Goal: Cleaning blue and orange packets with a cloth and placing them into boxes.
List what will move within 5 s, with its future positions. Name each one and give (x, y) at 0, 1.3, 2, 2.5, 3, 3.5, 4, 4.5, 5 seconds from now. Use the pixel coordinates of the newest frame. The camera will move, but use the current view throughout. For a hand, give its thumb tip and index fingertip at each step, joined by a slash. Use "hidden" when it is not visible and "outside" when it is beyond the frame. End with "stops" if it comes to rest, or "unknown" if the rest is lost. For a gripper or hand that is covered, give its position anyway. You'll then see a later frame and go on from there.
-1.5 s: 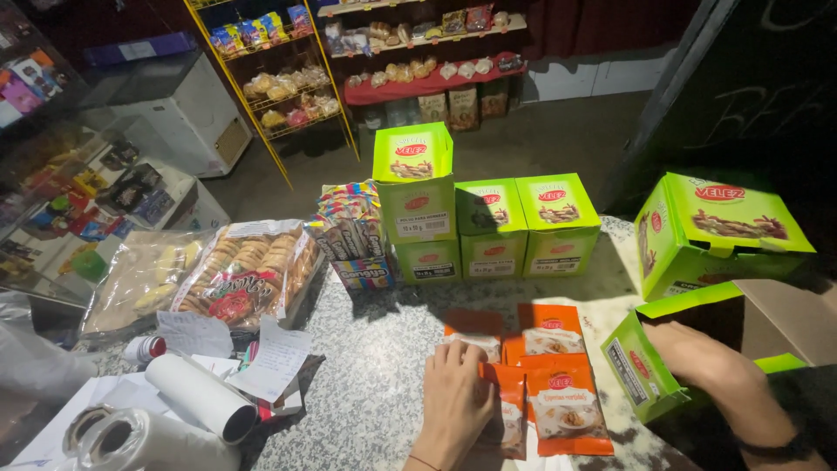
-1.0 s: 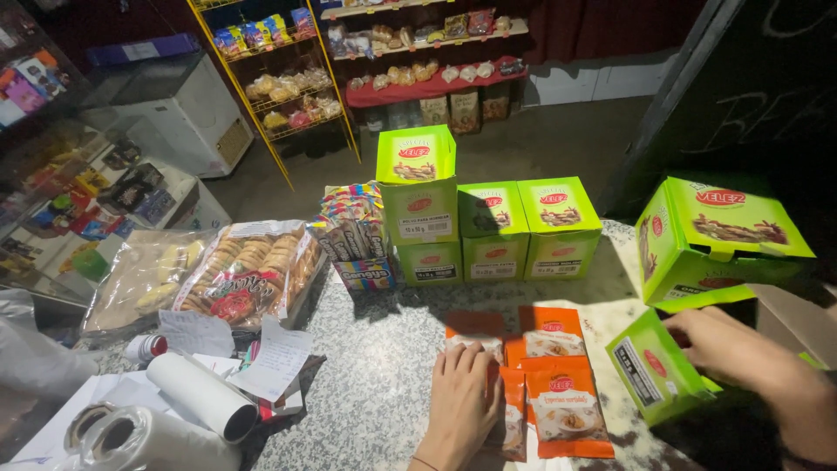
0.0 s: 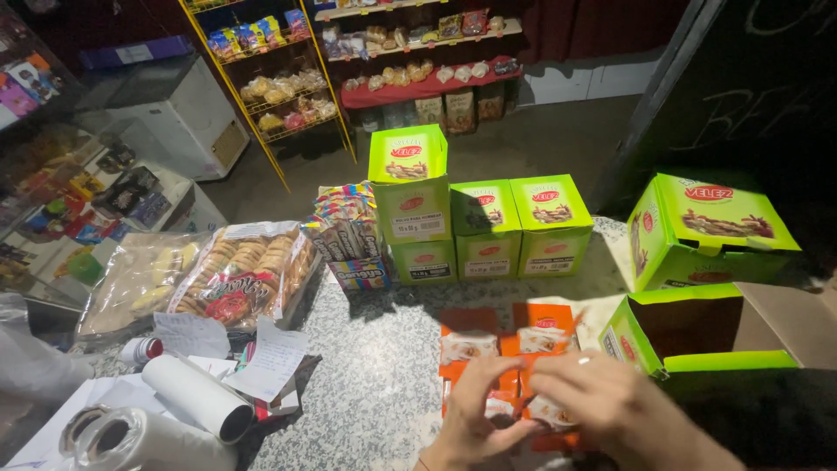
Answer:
open green cardboard box: (706, 343) (706, 343) (706, 343) (706, 343) (689, 345) (690, 345) (690, 346) (691, 348) (698, 348)
left hand: (538, 419)/(520, 361) (520, 381)/(512, 353) (531, 389)/(519, 354) stops
right hand: (556, 401)/(534, 385) (550, 332)/(545, 327) (583, 324)/(579, 316) (651, 356)/(665, 351) (622, 360)/(638, 360) (640, 363)/(657, 372) (665, 361)/(672, 361) (666, 359)/(675, 360) (717, 348)/(710, 337)

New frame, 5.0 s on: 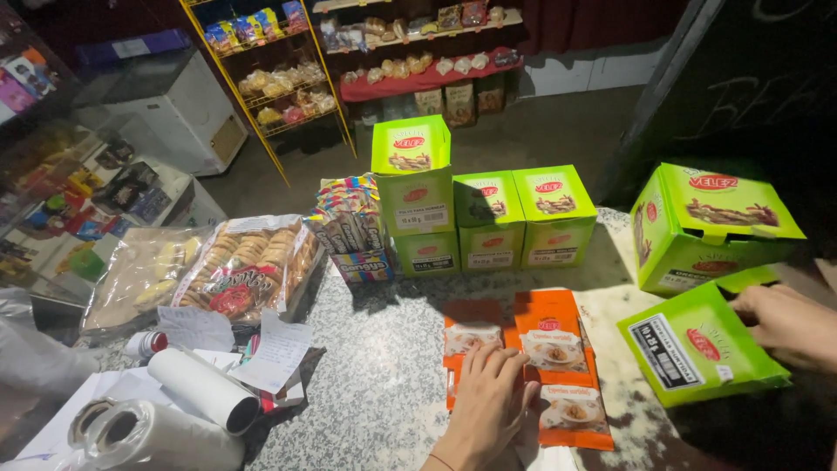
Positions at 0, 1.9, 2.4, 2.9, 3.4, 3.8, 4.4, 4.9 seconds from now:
orange snack packet: (490, 402) (470, 328) (481, 319) (464, 333) (459, 331) (469, 338) (472, 339) (493, 346)
white cloth: (555, 459) hidden (554, 324) (493, 351) (486, 356) (517, 328) (500, 335) (482, 357)
left hand: (535, 384)/(528, 359) (425, 322)/(475, 308) (487, 344)/(478, 312) (472, 330)/(496, 317) (449, 324)/(486, 307) (454, 326)/(490, 317) (457, 326)/(501, 312) (442, 332)/(511, 329)

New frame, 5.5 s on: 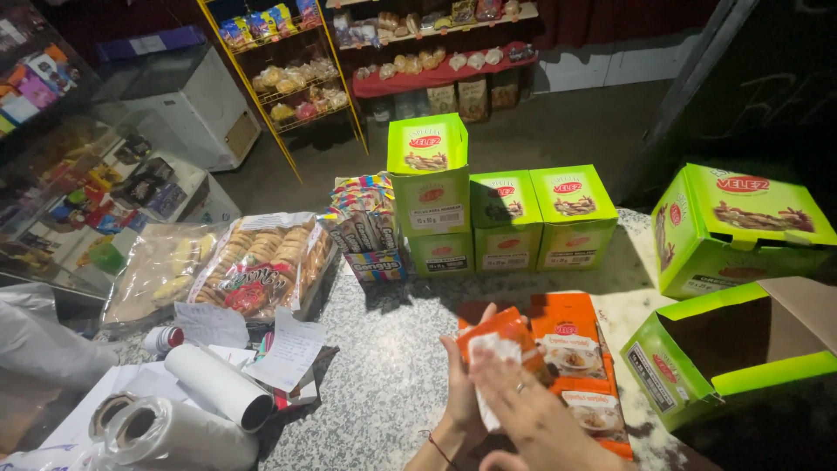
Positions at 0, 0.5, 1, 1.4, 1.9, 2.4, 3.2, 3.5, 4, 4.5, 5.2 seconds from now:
orange snack packet: (501, 353) (507, 366) (477, 342) (491, 347) (474, 333) (473, 337) (493, 346) (507, 351) (507, 359) (506, 372) (525, 385)
white cloth: (492, 358) (522, 332) (509, 355) (546, 368) (504, 372) (516, 355) (520, 335) (497, 361) (498, 360) (521, 329) (597, 361)
left hand: (443, 333)/(495, 305) (453, 336)/(516, 320) (422, 339)/(465, 297) (501, 351)/(505, 328) (469, 327)/(502, 317) (468, 331)/(501, 317) (470, 333)/(518, 319) (452, 336)/(514, 345) (454, 337)/(523, 348) (465, 332)/(514, 318) (503, 347)/(510, 361)
right hand: (473, 463)/(476, 364) (482, 421)/(506, 329) (536, 404)/(505, 343) (526, 353)/(549, 370) (505, 408)/(491, 369) (548, 381)/(501, 355) (515, 382)/(501, 331) (494, 412)/(477, 362) (491, 415)/(474, 363) (502, 379)/(502, 326) (585, 326)/(555, 306)

